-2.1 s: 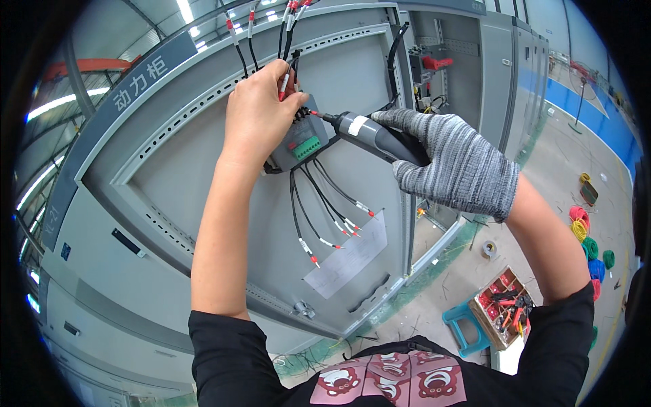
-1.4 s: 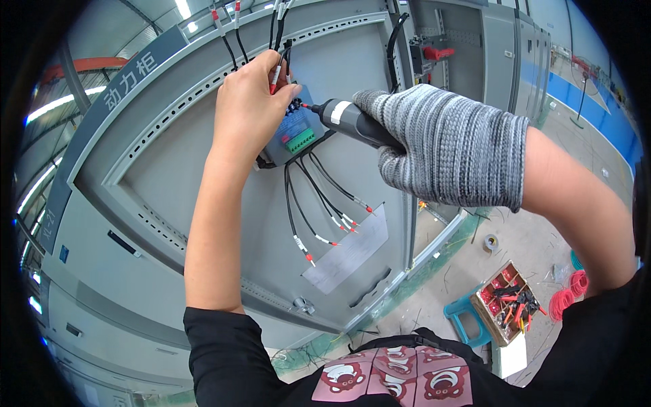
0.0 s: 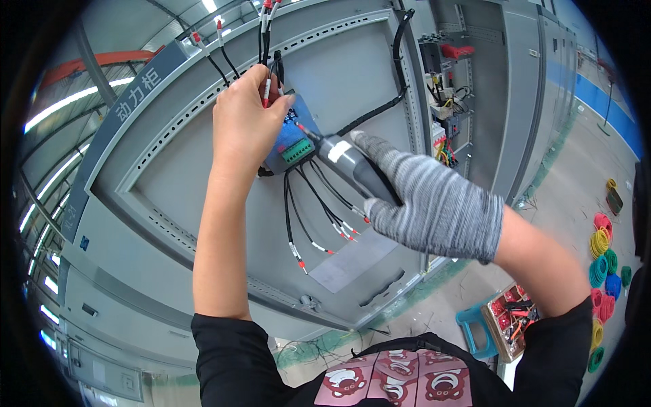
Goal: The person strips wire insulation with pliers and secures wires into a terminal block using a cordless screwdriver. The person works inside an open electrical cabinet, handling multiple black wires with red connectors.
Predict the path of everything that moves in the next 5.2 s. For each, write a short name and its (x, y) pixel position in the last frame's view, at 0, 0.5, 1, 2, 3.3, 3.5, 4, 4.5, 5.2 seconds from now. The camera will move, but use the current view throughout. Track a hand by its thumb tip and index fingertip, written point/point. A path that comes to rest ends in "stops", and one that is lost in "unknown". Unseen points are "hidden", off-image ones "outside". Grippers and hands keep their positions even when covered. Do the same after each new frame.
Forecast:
dark gray cordless screwdriver: (360, 173) (396, 224) (416, 241) (431, 241) (332, 92) (329, 93) (320, 106) (321, 93) (328, 87)
black wire with red connector: (269, 85) (266, 87) (260, 90) (263, 101) (290, 91) (289, 89) (286, 96) (281, 94) (285, 98)
left hand: (286, 98)/(269, 96) (284, 102)/(266, 100) (281, 103)/(265, 106) (292, 110)/(268, 113) (294, 92)/(292, 95) (294, 89)/(293, 90) (291, 96)/(290, 93) (292, 96)/(284, 96) (268, 99)/(276, 90)
right hand: (373, 200)/(361, 136) (411, 259)/(399, 202) (427, 264)/(416, 222) (439, 262)/(427, 225) (296, 115)/(307, 99) (297, 113)/(303, 101) (306, 112)/(288, 114) (290, 126)/(292, 104) (295, 117)/(304, 100)

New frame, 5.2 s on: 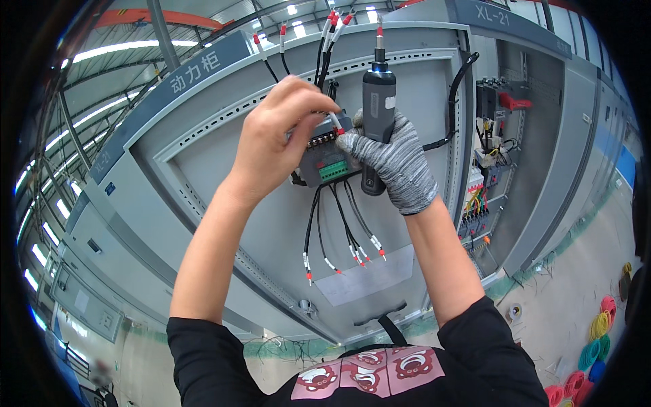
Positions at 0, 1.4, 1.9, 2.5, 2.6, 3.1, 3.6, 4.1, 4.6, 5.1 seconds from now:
dark gray cordless screwdriver: (377, 117) (396, 145) (411, 196) (406, 211) (409, 210) (411, 148) (374, 96) (378, 96) (365, 92) (368, 92)
left hand: (317, 115)/(326, 108) (330, 119)/(331, 112) (327, 116)/(330, 114) (321, 118)/(331, 118) (322, 119)/(331, 119) (324, 121)/(328, 120) (323, 113)/(324, 83) (327, 112)/(322, 88) (326, 111)/(319, 91) (327, 112)/(316, 94)
right hand: (338, 139)/(352, 123) (356, 153)/(377, 144) (379, 198)/(395, 191) (376, 216)/(390, 206) (378, 216)/(392, 207) (368, 160)/(387, 144) (339, 122)/(354, 98) (343, 121)/(354, 106) (339, 120)/(350, 96) (337, 120)/(349, 101)

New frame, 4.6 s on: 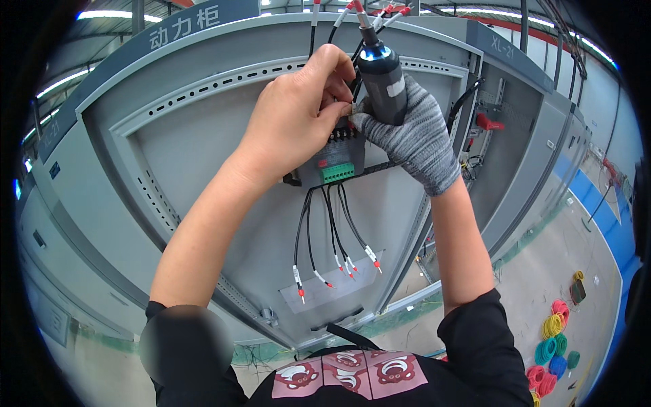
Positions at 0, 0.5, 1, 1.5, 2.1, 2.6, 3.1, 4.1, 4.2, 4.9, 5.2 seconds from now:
dark gray cordless screwdriver: (386, 92) (389, 93) (389, 93) (391, 93) (391, 98) (391, 101) (391, 109) (396, 108) (398, 110) (425, 178) (398, 315)
left hand: (340, 103)/(342, 78) (341, 104)/(339, 81) (340, 104)/(339, 81) (341, 105)/(338, 83) (340, 115)/(342, 88) (337, 114)/(339, 87) (339, 109)/(340, 83) (338, 111)/(345, 79) (338, 111)/(345, 80) (345, 119)/(345, 98) (355, 111)/(348, 98)
right hand: (352, 116)/(365, 92) (350, 115)/(362, 97) (351, 114)/(364, 103) (352, 117)/(365, 101) (349, 118)/(363, 102) (351, 118)/(365, 103) (353, 124)/(369, 103) (355, 119)/(365, 109) (356, 120)/(366, 111) (398, 185)/(401, 172) (399, 335)/(372, 318)

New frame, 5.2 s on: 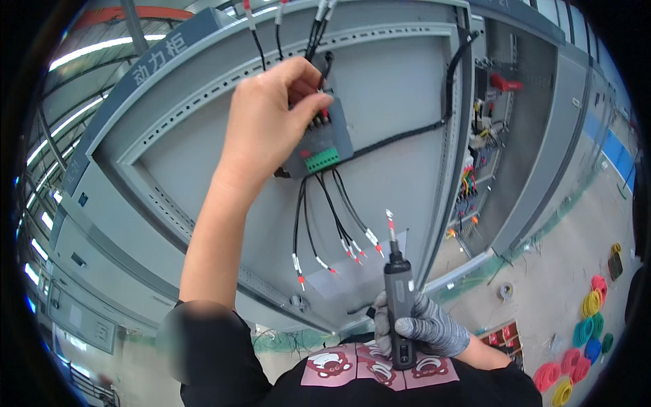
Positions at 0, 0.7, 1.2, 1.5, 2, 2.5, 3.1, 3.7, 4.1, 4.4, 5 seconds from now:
dark gray cordless screwdriver: (400, 301) (414, 231) (398, 202) (398, 203) (385, 185) (392, 202) (374, 184) (385, 84) (369, 77) (366, 77) (356, 74)
black wire with red connector: (321, 90) (322, 93) (323, 89) (322, 90) (316, 93) (335, 96) (328, 94) (319, 108) stops
bunch of black wires with red connectors: (311, 41) (311, 41) (311, 41) (311, 41) (311, 41) (311, 41) (311, 41) (311, 41) (311, 41) (311, 41) (294, 54)
left hand: (324, 97)/(314, 86) (330, 99)/(321, 89) (331, 98)/(322, 91) (330, 99)/(321, 90) (325, 96)/(315, 89) (340, 104)/(333, 95) (334, 104)/(325, 94) (312, 122)/(313, 113) (307, 135)/(307, 113) (308, 134)/(293, 102) (305, 110)/(280, 87)
right hand: (397, 323)/(376, 304) (408, 252)/(412, 230) (386, 219)/(404, 210) (384, 218)/(402, 213) (361, 221)/(401, 191) (353, 223)/(399, 210) (387, 229)/(399, 212) (354, 107)/(360, 74) (341, 104)/(345, 72) (342, 105)/(342, 66) (331, 101)/(328, 68)

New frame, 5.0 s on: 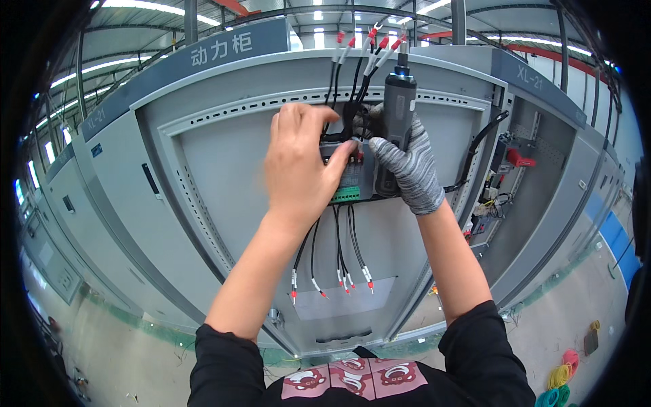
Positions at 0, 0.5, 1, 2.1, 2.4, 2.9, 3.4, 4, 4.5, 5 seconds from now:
dark gray cordless screwdriver: (397, 122) (393, 128) (395, 122) (389, 129) (388, 127) (392, 126) (401, 138) (387, 132) (401, 131) (395, 121)
bunch of black wires with red connectors: (354, 90) (341, 96) (350, 100) (356, 107) (354, 100) (329, 95) (327, 98) (333, 101) stops
left hand: (343, 142)/(329, 114) (339, 137)/(316, 112) (321, 126)/(316, 123) (332, 145)/(336, 130) (331, 146)/(334, 132) (336, 137)/(334, 125) (335, 132)/(321, 106) (341, 135)/(322, 102) (339, 129)/(319, 99) (347, 138)/(328, 99)
right hand: (369, 140)/(373, 109) (364, 142)/(373, 111) (362, 140)/(372, 114) (359, 142)/(371, 110) (358, 142)/(372, 112) (360, 142)/(376, 116) (365, 149)/(385, 118) (357, 147)/(376, 116) (372, 141)/(387, 114) (365, 133)/(382, 106)

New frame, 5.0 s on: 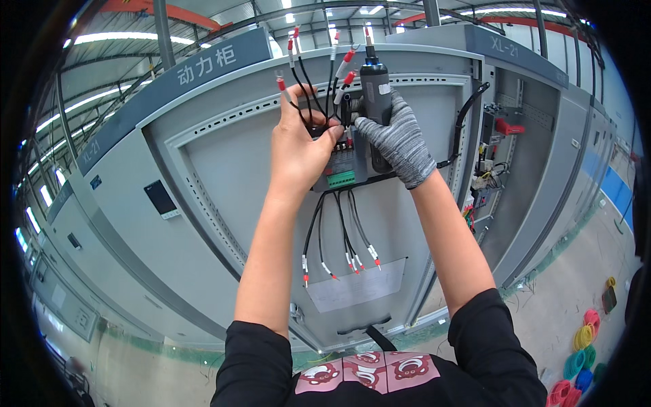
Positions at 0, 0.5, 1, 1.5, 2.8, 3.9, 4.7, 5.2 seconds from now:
dark gray cordless screwdriver: (377, 107) (384, 103) (396, 54) (432, 192) (414, 217) (392, 237) (394, 256) (385, 238)
black wire with red connector: (335, 83) (335, 83) (345, 73) (371, 158) (359, 168) (328, 100) (340, 101) (340, 101)
left hand: (336, 128)/(313, 96) (334, 121)/(313, 99) (336, 108)/(310, 100) (325, 171)/(324, 155) (369, 179)/(368, 190) (345, 123)/(334, 117) (340, 117)/(337, 117) (340, 121)/(338, 118)
right hand: (351, 121)/(364, 95) (357, 114)/(367, 91) (345, 64)/(362, 47) (395, 182)/(414, 163) (382, 209)/(399, 204) (377, 233)/(374, 227) (416, 251)/(378, 249) (376, 255)/(380, 226)

